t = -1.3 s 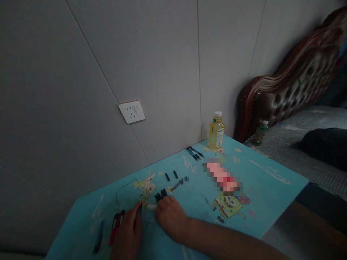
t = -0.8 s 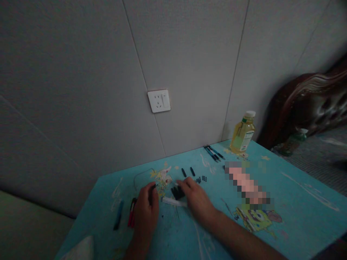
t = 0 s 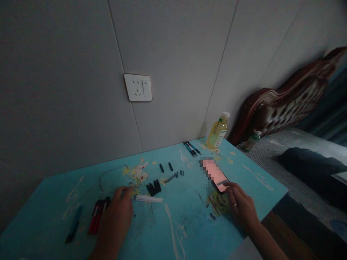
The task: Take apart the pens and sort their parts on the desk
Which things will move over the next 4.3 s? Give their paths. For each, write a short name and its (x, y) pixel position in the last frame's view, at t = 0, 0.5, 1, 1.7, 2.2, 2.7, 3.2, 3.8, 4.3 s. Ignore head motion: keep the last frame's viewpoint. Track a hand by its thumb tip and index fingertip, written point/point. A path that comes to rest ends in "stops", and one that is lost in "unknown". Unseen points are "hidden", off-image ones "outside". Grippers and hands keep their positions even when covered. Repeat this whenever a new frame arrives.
black pen grip section: (170, 166) (170, 166) (170, 166) (171, 164) (145, 201) (142, 197) (151, 201) (146, 198) (155, 199)
white ink refill: (234, 205) (233, 199) (232, 199) (171, 166) (160, 202) (155, 209) stops
small pen tip cone: hidden hidden hidden hidden hidden hidden (184, 172) (168, 177) (161, 194)
left hand: (128, 196)/(133, 190) (127, 194)/(130, 189) (127, 194)/(130, 189) (134, 194)/(137, 189) (151, 195)/(156, 191) (148, 193)/(152, 188) (148, 191)/(151, 189) (153, 196)/(155, 192) (159, 201)/(161, 196)
right hand: (229, 192)/(223, 190) (229, 192)/(224, 191) (229, 194)/(226, 194) (170, 166)/(175, 166) (158, 204)/(155, 199) (173, 182)/(170, 183) (186, 173)/(186, 173) (172, 179)/(169, 175) (164, 195)/(163, 194)

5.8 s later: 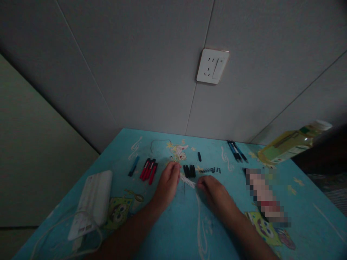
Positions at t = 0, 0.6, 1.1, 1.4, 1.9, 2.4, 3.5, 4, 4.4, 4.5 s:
black pen grip section: (183, 176) (181, 178) (184, 183) (185, 185) (188, 190) hidden (173, 164) (174, 162) (175, 167) (174, 167)
white ink refill: (191, 183) (196, 175) (195, 185) (196, 183) (196, 187) (196, 175) (166, 155) (166, 156) (170, 157) (170, 155)
left hand: (179, 166)/(182, 172) (190, 176)/(190, 176) (197, 190)/(198, 187) (195, 186)/(196, 186) (197, 193)/(198, 190) (192, 179)/(193, 182) (169, 157)/(170, 159) (169, 157)/(170, 159) (173, 159)/(172, 160) (174, 160)/(173, 161)
right hand: (201, 184)/(197, 186) (207, 181)/(200, 175) (200, 187)/(195, 179) (202, 184)/(200, 176) (201, 186)/(199, 180) (205, 180)/(201, 172) (197, 177)/(197, 175) (201, 178)/(199, 172) stops

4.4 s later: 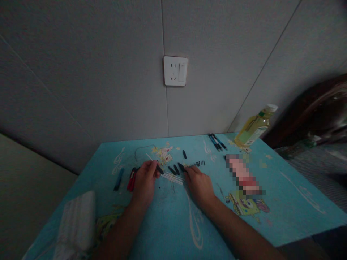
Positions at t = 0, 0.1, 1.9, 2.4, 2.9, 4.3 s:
black pen grip section: (159, 170) (159, 170) hidden hidden (174, 173) (171, 171)
white ink refill: (152, 161) (152, 160) hidden hidden (160, 169) (160, 166)
small pen tip cone: (163, 173) (163, 174) (179, 175) (176, 174) (181, 174) hidden
right hand: (187, 173)/(185, 169) (186, 174)/(185, 170) (182, 177)/(176, 173) (181, 177)/(175, 176) (182, 176)/(179, 175) (179, 172)/(179, 180)

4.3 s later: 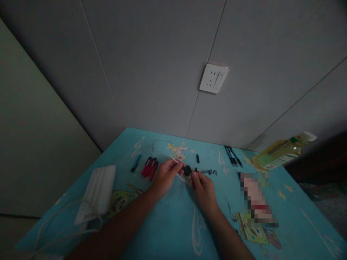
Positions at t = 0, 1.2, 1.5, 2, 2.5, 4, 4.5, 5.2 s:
blue pen barrel: hidden hidden hidden hidden hidden (170, 163) (165, 155) (171, 161)
black pen grip section: (185, 170) (183, 171) (183, 171) (181, 175) (180, 177) (187, 172) (185, 173) (178, 184)
white ink refill: (176, 162) (177, 163) (176, 163) (175, 166) (178, 166) (185, 162) (181, 163) (170, 177)
left hand: (182, 164)/(183, 164) (172, 156)/(175, 162) (174, 159)/(177, 165) (172, 158)/(174, 158) (178, 163)/(179, 161) (170, 166)/(174, 160) (165, 153)/(164, 147) (166, 163)/(170, 159)
right hand: (193, 173)/(190, 181) (188, 179)/(185, 183) (190, 179)/(187, 187) (184, 184)/(181, 187) (182, 186)/(179, 193) (189, 178)/(185, 178) (186, 180)/(183, 180) (183, 190)/(181, 193)

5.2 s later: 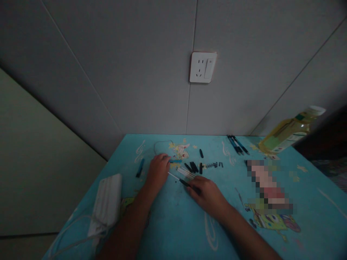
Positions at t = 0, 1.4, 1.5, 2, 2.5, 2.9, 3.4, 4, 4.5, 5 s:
blue pen barrel: (175, 161) (157, 145) (163, 148) (164, 158) (178, 163) (182, 165) (187, 167) (190, 166) (175, 151) (169, 149)
white ink refill: (175, 177) (176, 188) (176, 188) (176, 188) (176, 188) (176, 188) (176, 188) (176, 188) (176, 188) (178, 183)
small white pen clicker piece: hidden hidden hidden (183, 149) (202, 165) (196, 171) (197, 170) hidden hidden hidden
left hand: (170, 163)/(174, 159) (157, 151)/(156, 149) (158, 151)/(159, 148) (164, 157)/(165, 155) (175, 160)/(177, 159) (180, 163)/(182, 162) (182, 164)/(184, 163) (184, 164)/(186, 163) (174, 159)/(174, 156) (166, 155)/(166, 154)
right hand: (190, 188)/(189, 191) (182, 152)/(180, 147) (182, 152)/(181, 148) (186, 152)/(185, 152) (205, 170)/(202, 166) (200, 176)/(196, 169) (200, 173)/(195, 168) (203, 170)/(197, 167) (198, 177)/(194, 171) (192, 183)/(189, 180)

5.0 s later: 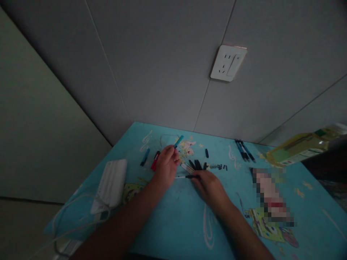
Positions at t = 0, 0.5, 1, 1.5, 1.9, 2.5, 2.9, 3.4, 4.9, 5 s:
blue pen barrel: (178, 142) (178, 150) (184, 154) (182, 154) (186, 160) (191, 163) (191, 162) (188, 160) (186, 167) (187, 168)
black pen grip section: (191, 177) (206, 165) (204, 165) (204, 165) (200, 167) (202, 169) (200, 169) (198, 167) (185, 183) (185, 186)
white ink refill: (181, 177) (196, 159) (194, 159) (194, 159) (192, 164) hidden hidden hidden hidden hidden
left hand: (174, 148)/(173, 147) (174, 149)/(172, 149) (177, 153)/(175, 151) (176, 153)/(175, 152) (182, 156)/(181, 155) (188, 160)/(191, 160) (187, 160)/(189, 160) (184, 156)/(187, 156) (187, 156)/(189, 149) (188, 157)/(190, 150)
right hand: (195, 180)/(192, 176) (207, 168)/(207, 166) (208, 168)/(206, 166) (208, 168)/(206, 166) (205, 171)/(204, 167) (208, 168)/(204, 180) (206, 171)/(203, 171) (206, 169)/(200, 175) (199, 173)/(192, 182) (198, 173)/(191, 182)

